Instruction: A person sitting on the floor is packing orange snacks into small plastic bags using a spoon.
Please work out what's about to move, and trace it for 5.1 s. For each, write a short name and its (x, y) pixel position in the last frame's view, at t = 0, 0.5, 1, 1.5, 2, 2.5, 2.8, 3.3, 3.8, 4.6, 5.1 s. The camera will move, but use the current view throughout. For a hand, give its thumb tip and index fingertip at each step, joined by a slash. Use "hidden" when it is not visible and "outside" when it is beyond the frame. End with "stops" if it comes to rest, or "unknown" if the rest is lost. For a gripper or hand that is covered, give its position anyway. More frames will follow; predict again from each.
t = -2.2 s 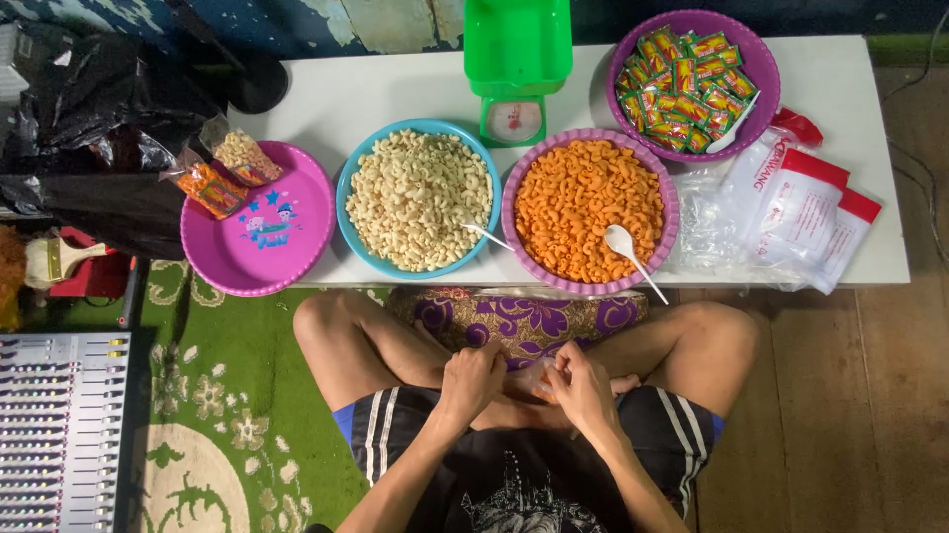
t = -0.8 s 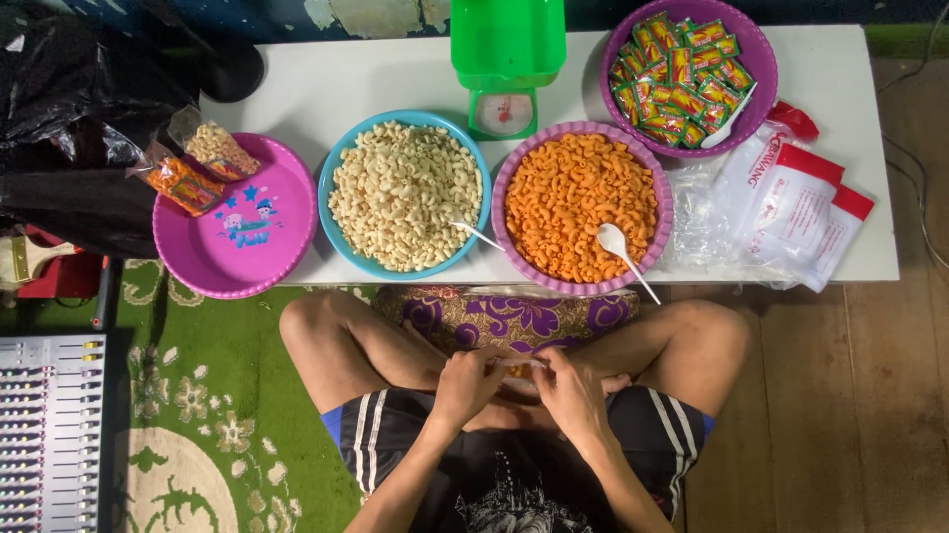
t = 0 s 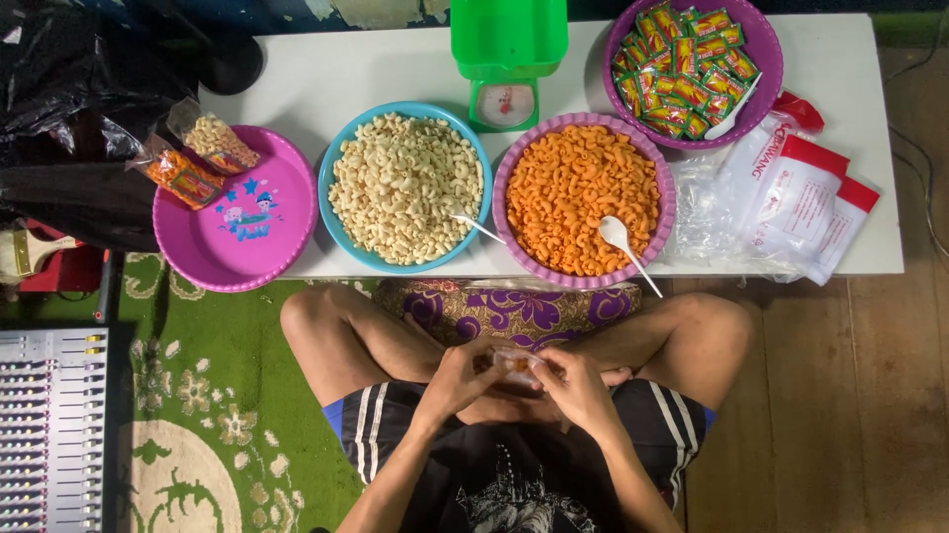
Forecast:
small clear plastic bag with orange snacks: (516, 369) (524, 367) (519, 361) (524, 368) (529, 381) (533, 397) (528, 378) (527, 386) (528, 387) (520, 359) (527, 356)
left hand: (511, 365)/(516, 343) (536, 384)/(531, 373) (525, 354)/(530, 363) (536, 368)/(538, 372) (537, 385)/(528, 394) (537, 402)/(528, 412) (537, 379)/(519, 396) (536, 393)/(516, 405) (539, 398)/(521, 413) (519, 367)/(510, 388) (517, 368)/(535, 344)
right hand: (532, 367)/(527, 369) (547, 354)/(540, 372) (522, 369)/(520, 350) (528, 356)/(536, 349) (548, 341)/(551, 337) (624, 300)/(624, 295) (558, 353)/(555, 331) (567, 323)/(559, 323) (533, 363)/(533, 352) (602, 307)/(582, 294) (520, 382)/(524, 347)

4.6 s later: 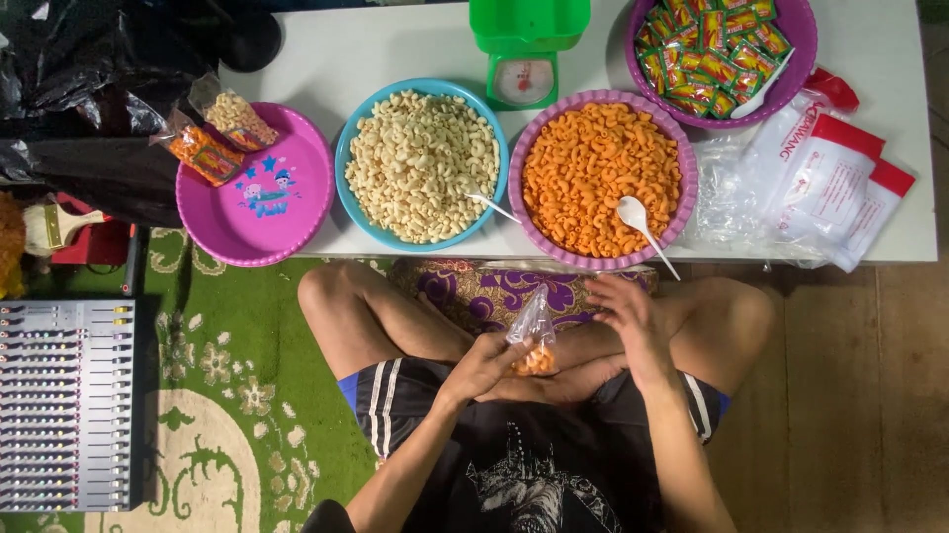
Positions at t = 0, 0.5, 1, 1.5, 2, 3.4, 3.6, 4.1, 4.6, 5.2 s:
small clear plastic bag with orange snacks: (532, 339) (539, 336) (529, 353) (536, 367) (533, 366) (521, 366) (527, 348) (534, 349) (534, 324) (537, 326)
left hand: (531, 347)/(523, 367) (529, 346)/(548, 323) (530, 337)/(520, 353) (472, 278)/(483, 286) (472, 279)/(490, 289) (516, 355)/(502, 366) (506, 342)/(517, 344) (511, 342)/(523, 340) (530, 331)/(519, 341) (517, 335)/(512, 347)
right hand: (618, 288)/(597, 276) (532, 361)/(537, 327) (527, 361)/(534, 358) (538, 371)/(542, 370) (531, 370)/(535, 370) (544, 353)/(539, 344) (542, 353)/(549, 349) (549, 354)/(541, 332) (551, 336)/(549, 328) (572, 325)/(568, 322)

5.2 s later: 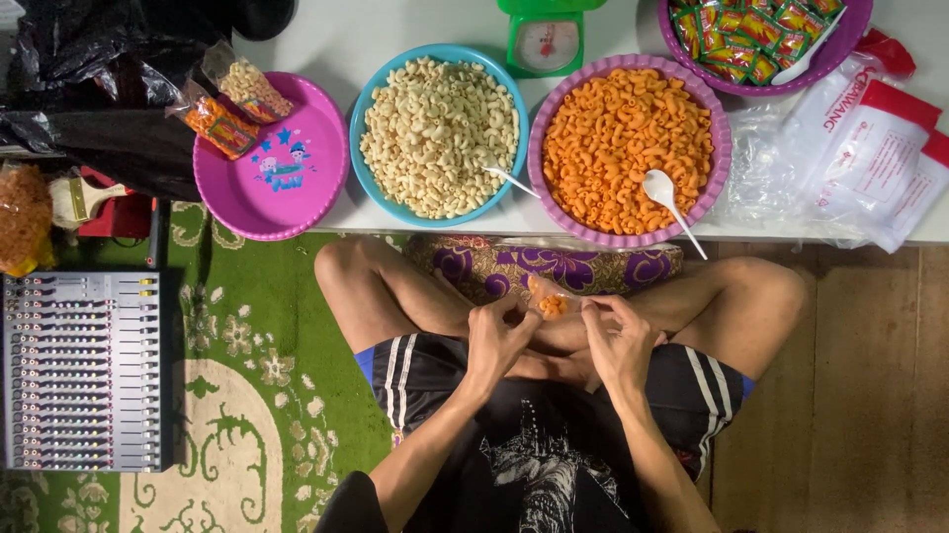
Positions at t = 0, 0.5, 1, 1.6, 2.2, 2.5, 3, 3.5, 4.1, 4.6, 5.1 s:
small clear plastic bag with orange snacks: (553, 305) (562, 304) (550, 312) (546, 328) (550, 333) (550, 329) (547, 324) (546, 330) (544, 327) (551, 325) (553, 320)
left hand: (532, 314)/(526, 327) (540, 330)/(529, 344) (548, 338)/(524, 326) (537, 318)/(532, 318) (531, 331)/(524, 325) (530, 330)/(522, 329) (526, 326)/(520, 324) (536, 330)/(533, 324) (530, 325)/(535, 313) (536, 384)/(534, 289) (543, 353)/(536, 331)
right hand: (589, 305)/(585, 302) (599, 303)/(595, 298) (569, 314)/(568, 311) (563, 337)/(567, 316) (581, 348)/(574, 327) (575, 343)/(569, 323) (582, 336)/(572, 307) (534, 351)/(538, 305) (534, 344)/(536, 310) (547, 352)/(545, 315) (549, 355)/(555, 307)

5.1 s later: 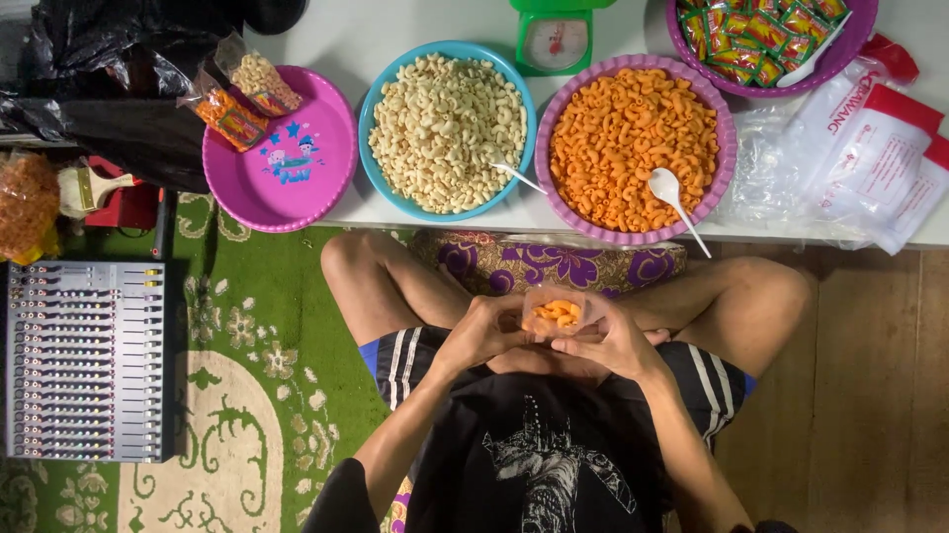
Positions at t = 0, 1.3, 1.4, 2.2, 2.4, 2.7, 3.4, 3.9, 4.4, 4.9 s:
small clear plastic bag with orange snacks: (559, 312) (536, 290) (532, 282) (537, 262) (535, 260) (536, 258) (551, 259) (551, 263) (551, 278) (549, 299)
white plastic spoon: (676, 204) (676, 204) (680, 203) (691, 189) (683, 183) (678, 183) (677, 183) (682, 190) (662, 241) (609, 292)
left hand: (549, 344)/(542, 322) (553, 318)/(550, 280) (555, 308)/(551, 268) (553, 291)/(547, 254) (550, 287)/(544, 253) (552, 282)/(544, 251) (568, 287)/(561, 255) (560, 289)/(554, 261) (547, 311)/(533, 291) (551, 338)/(532, 315)
right hand: (554, 348)/(560, 300) (702, 249)/(728, 232) (694, 244)/(718, 232) (717, 212)/(709, 200) (700, 210)/(697, 199) (698, 208)/(694, 197) (686, 204)/(687, 191) (700, 213)/(701, 202) (692, 253)/(689, 242) (637, 300)/(631, 289)

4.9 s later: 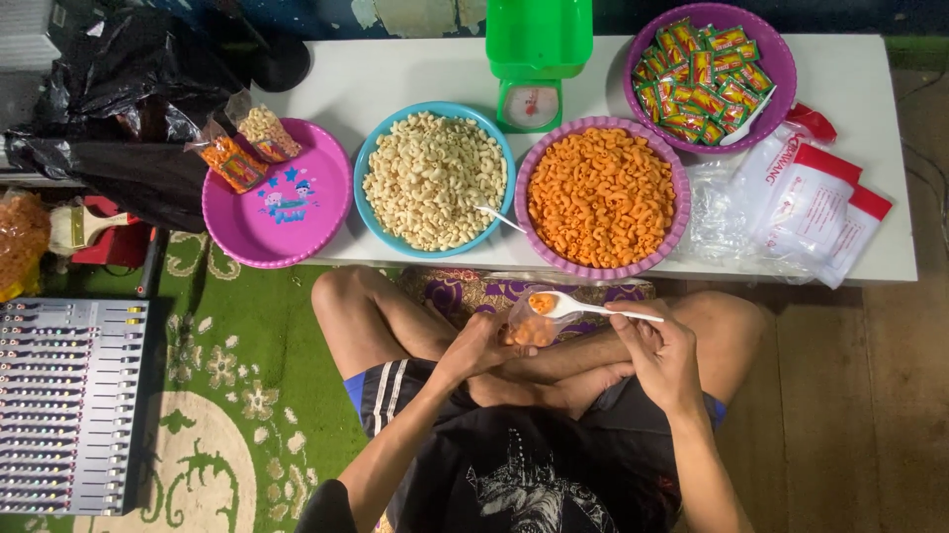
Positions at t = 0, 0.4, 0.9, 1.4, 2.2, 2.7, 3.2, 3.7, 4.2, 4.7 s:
small clear plastic bag with orange snacks: (532, 324) (537, 330) (536, 332) (530, 332) (507, 270) (527, 266) (539, 280) (530, 303) (532, 317) (530, 321)
white plastic spoon: (586, 308) (564, 331) (560, 332) (622, 301) (686, 236) (675, 234) (668, 247) (593, 292) (567, 315) (568, 325)
left hand: (535, 362)/(517, 340) (542, 370)/(531, 345) (547, 369)/(534, 341) (537, 351)/(528, 328) (537, 279)/(519, 260) (549, 277)/(537, 254) (557, 302)/(543, 279) (537, 331)/(519, 316) (539, 347)/(523, 326) (541, 348)/(531, 323)
right hand: (612, 318)/(606, 309) (589, 346)/(571, 336) (584, 346)/(566, 338) (655, 320)/(652, 309) (702, 253)/(698, 244) (695, 252)/(695, 242) (691, 265)/(688, 257) (617, 299)/(612, 293) (588, 326)/(572, 318) (583, 330)/(566, 325)

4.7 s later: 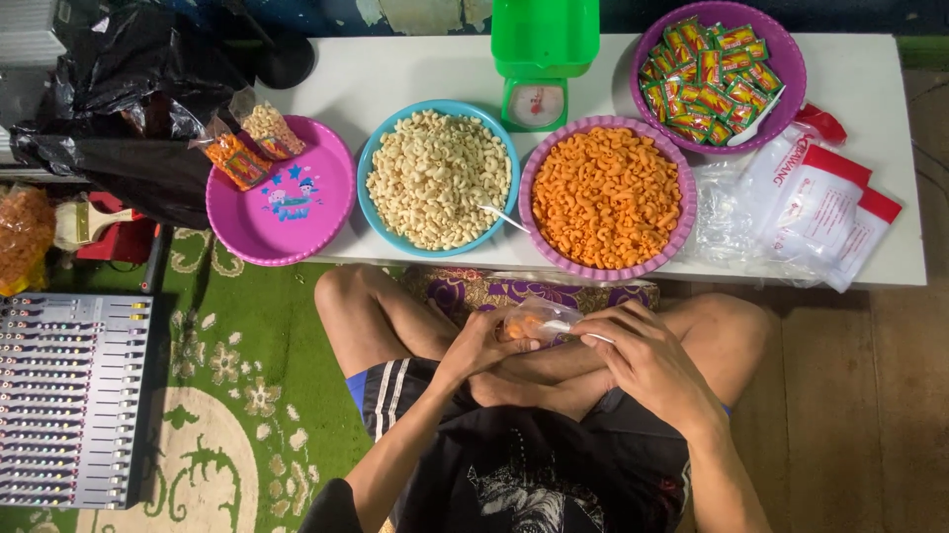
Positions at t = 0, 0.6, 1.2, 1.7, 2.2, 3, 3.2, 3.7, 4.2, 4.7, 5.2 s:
small clear plastic bag with orange snacks: (534, 324) (533, 328) (537, 328) (537, 330) (540, 328) (539, 323) (533, 309) (506, 274) (538, 262) (553, 236) (556, 244)
white plastic spoon: (572, 330) (551, 324) (565, 322) (573, 327) (566, 329) (581, 315) (642, 294) (715, 243) (685, 232) stops
left hand: (544, 352)/(534, 326) (542, 353)/(539, 319) (532, 357)/(531, 326) (541, 355)/(538, 321) (540, 353)/(539, 318) (544, 349)/(540, 314) (543, 339)/(536, 312) (535, 299)/(513, 288) (543, 281)/(533, 250) (545, 249)/(549, 216) (540, 262)/(544, 228)
right hand: (587, 336)/(570, 331) (570, 324)/(550, 320) (580, 327)/(561, 321) (592, 339)/(573, 333) (577, 334)/(560, 334) (604, 321)/(593, 314) (677, 304)/(666, 296) (734, 258)/(730, 249) (703, 246)/(700, 237) (706, 251)/(705, 244) (715, 254)/(712, 245)

